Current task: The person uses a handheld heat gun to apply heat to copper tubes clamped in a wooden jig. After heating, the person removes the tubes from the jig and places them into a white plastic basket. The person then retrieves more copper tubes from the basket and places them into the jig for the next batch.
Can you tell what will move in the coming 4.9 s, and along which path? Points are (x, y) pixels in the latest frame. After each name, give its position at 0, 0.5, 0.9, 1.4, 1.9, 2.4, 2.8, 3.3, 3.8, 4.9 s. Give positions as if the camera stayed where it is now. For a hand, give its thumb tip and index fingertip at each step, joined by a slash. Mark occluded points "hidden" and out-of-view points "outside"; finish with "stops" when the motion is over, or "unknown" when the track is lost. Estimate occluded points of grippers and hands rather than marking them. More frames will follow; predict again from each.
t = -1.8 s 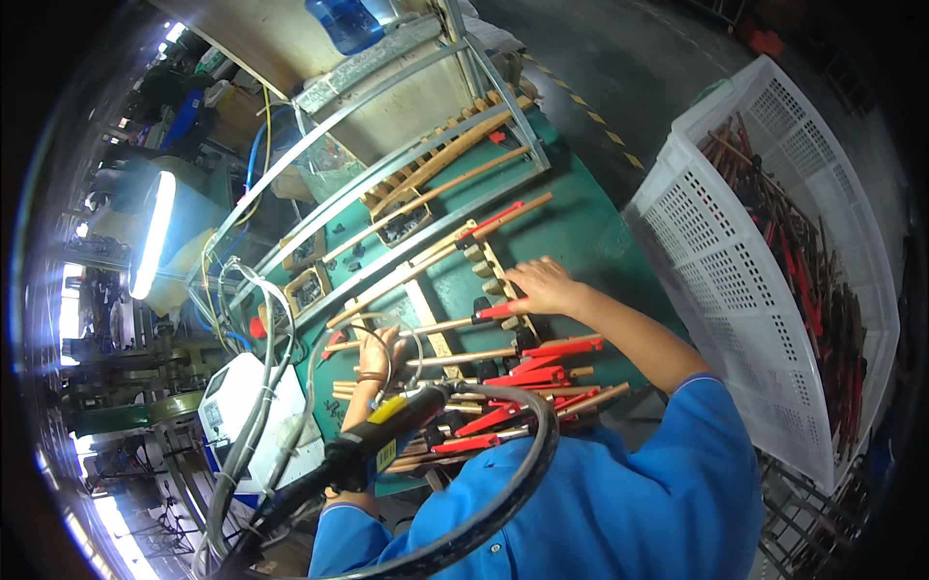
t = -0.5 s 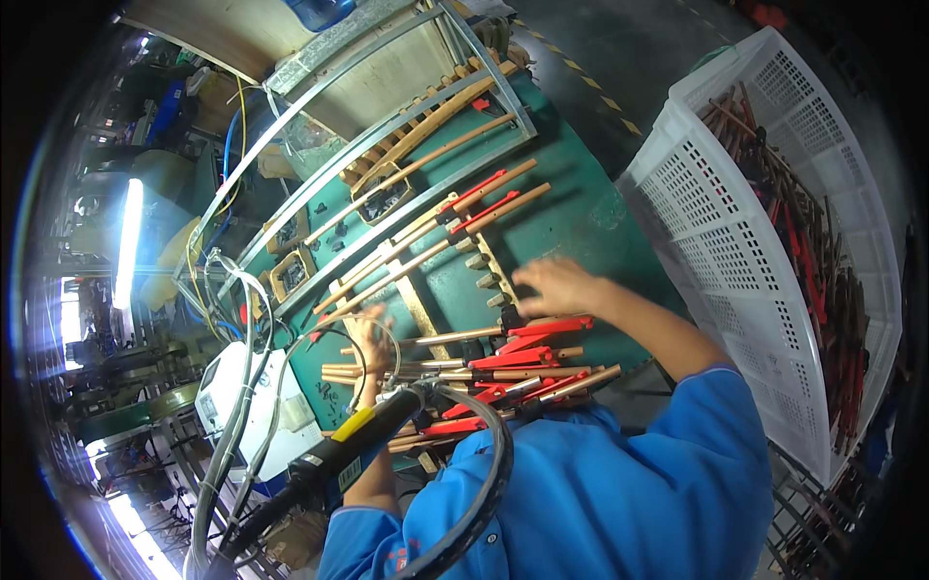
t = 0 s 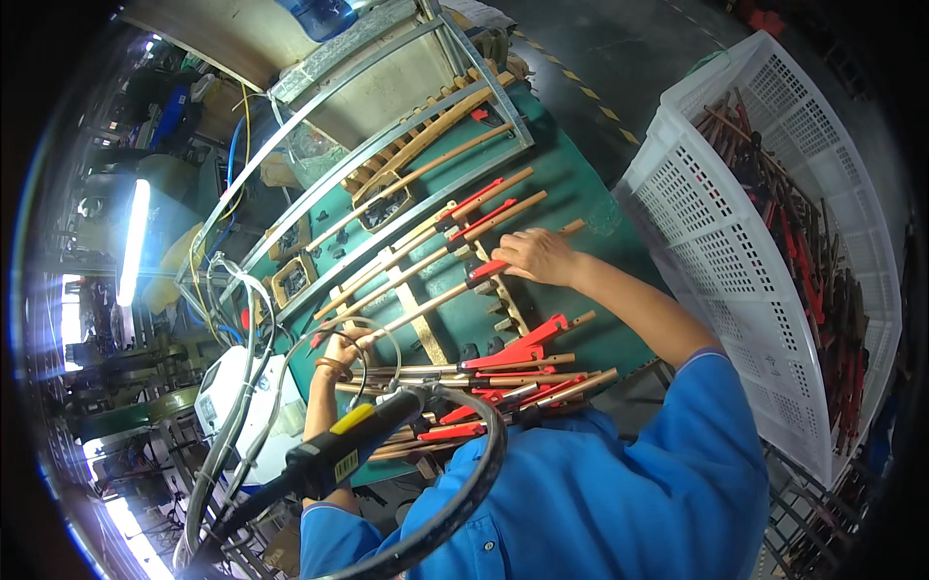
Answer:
copper tube with red lever: (450, 294) (446, 274) (444, 270) (433, 289) stops
copper tube with red lever: hidden hidden hidden (447, 373) (439, 302) (438, 313) stops
copper tube with red lever: hidden hidden hidden hidden hidden hidden (448, 365) (467, 301) (460, 309) (460, 309)
copper tube with red lever: hidden hidden hidden hidden hidden hidden hidden hidden (457, 370) (478, 319)
left hand: (375, 339)/(375, 335) (380, 319)/(375, 315) (371, 313)/(370, 311) (405, 354)/(395, 340) (422, 303)/(415, 296) (421, 364)/(412, 357) (404, 366)/(395, 360) (410, 323)/(397, 316) (425, 384)/(415, 371) (456, 339)/(447, 333)
right hand: (510, 270)/(502, 256) (495, 253)/(487, 239) (498, 245)/(497, 236) (531, 350)/(523, 331) (521, 246)/(503, 243) (525, 289)/(510, 269) (525, 369)/(512, 342) (523, 272)/(517, 265) (543, 347)/(540, 320) (551, 282)/(546, 276)

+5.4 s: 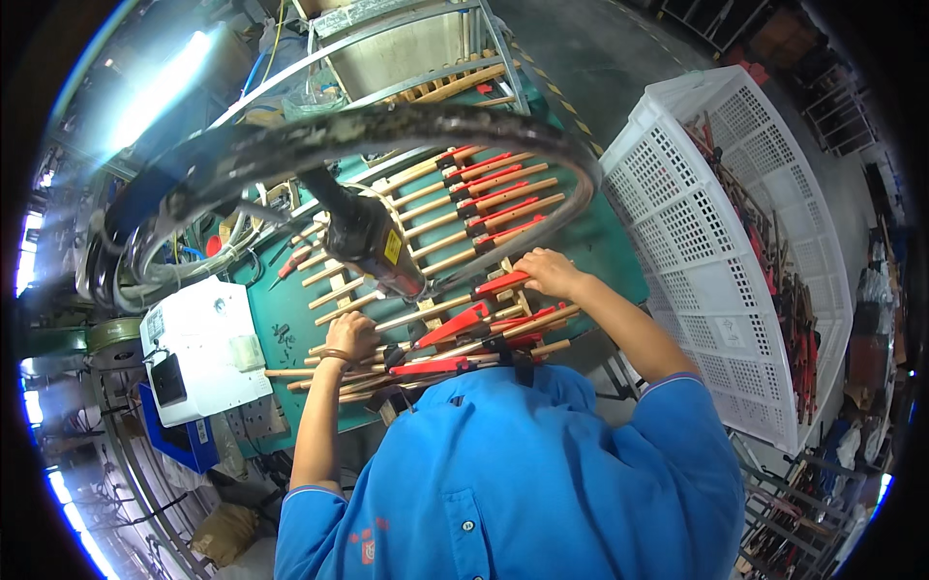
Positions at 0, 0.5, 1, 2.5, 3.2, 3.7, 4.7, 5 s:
copper tube with red lever: (450, 304) (457, 282) (448, 288) stops
copper tube with red lever: hidden hidden (428, 341) (456, 307) stops
copper tube with red lever: hidden hidden hidden (442, 342) (465, 315) (463, 328) stops
left hand: (377, 334)/(372, 321) (385, 312)/(387, 304) (390, 355)/(384, 342) (386, 362)/(387, 350) (404, 341)/(408, 330) (391, 395)/(385, 365) (379, 377)/(372, 372) (386, 386)/(383, 383)
right hand: (528, 286)/(517, 269) (542, 259)/(534, 245) (508, 324)/(503, 300) (520, 333)/(529, 312) (541, 294)/(531, 280) (540, 354)/(533, 324) (546, 343)/(538, 319) (545, 350)/(544, 334)

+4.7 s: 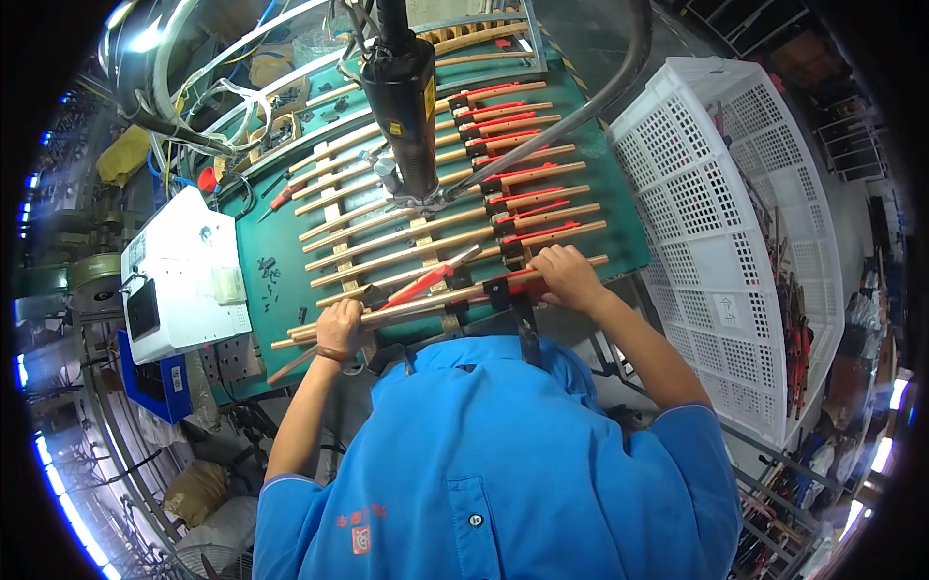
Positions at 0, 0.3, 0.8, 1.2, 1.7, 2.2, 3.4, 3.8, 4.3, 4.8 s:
copper tube with red lever: (453, 296) (456, 312) (459, 316) (479, 295) (477, 248) (468, 272) (463, 281) stops
copper tube with red lever: hidden hidden hidden hidden hidden (433, 320) (451, 360) (482, 322) (487, 315) (492, 319)
copper tube with red lever: hidden hidden hidden hidden hidden hidden (439, 375) (399, 371) (427, 390) (432, 390)
copper tube with red lever: hidden hidden hidden hidden hidden hidden (413, 387) (390, 390) (416, 415) (388, 430)
left hand: (364, 318)/(357, 312) (370, 328)/(368, 323) (376, 343)/(372, 325) (377, 341)/(372, 319) (388, 345)/(382, 315) (395, 343)/(411, 318) (419, 379)/(427, 368) (400, 381)/(402, 373) (409, 407)/(411, 403) (387, 429)/(387, 420)
right hand: (545, 293)/(540, 265) (543, 301)/(544, 282) (545, 306)/(549, 294) (570, 261)/(571, 258) (605, 263)/(605, 249) (557, 261)/(551, 246) (534, 342)/(528, 325) (546, 303)/(542, 291) (538, 288)/(541, 276) (538, 289)/(531, 284)

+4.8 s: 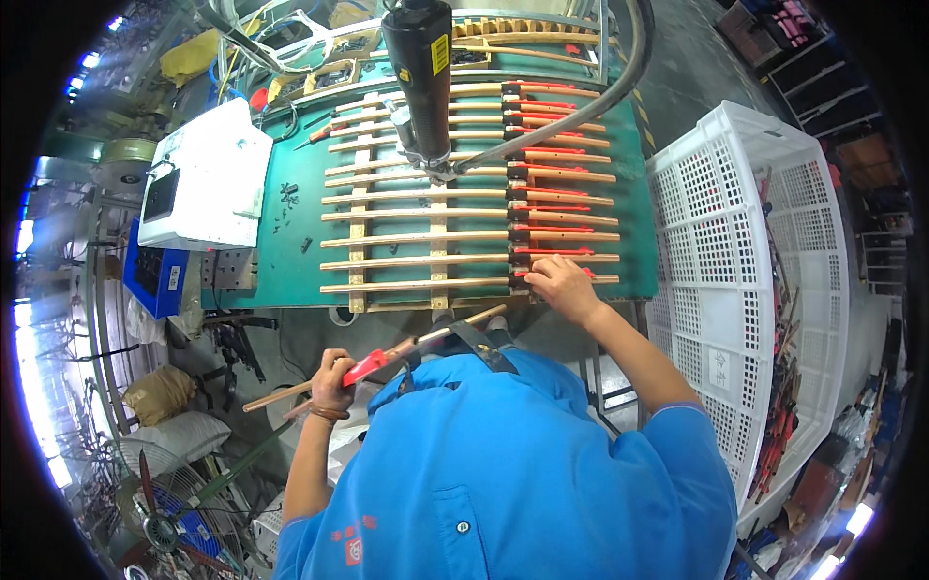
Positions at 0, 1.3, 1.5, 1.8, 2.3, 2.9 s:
copper tube with red lever: (470, 281) (401, 315) stops
copper tube with red lever: (404, 352) (277, 332) (343, 329) (357, 334) (360, 371) (371, 369)
copper tube with red lever: (348, 377) (278, 416) (305, 394) (315, 393) (342, 373) (351, 374)
left hand: (349, 376)/(351, 366) (292, 409)/(274, 387) (325, 398)/(315, 373) (335, 398)/(337, 366) (373, 393)/(367, 339) (384, 403)/(388, 349)
right hand: (535, 285)/(530, 277) (439, 328)/(427, 307) (394, 295)/(384, 269) (397, 238)/(386, 261) (354, 289)/(338, 274) (344, 323)/(325, 292)

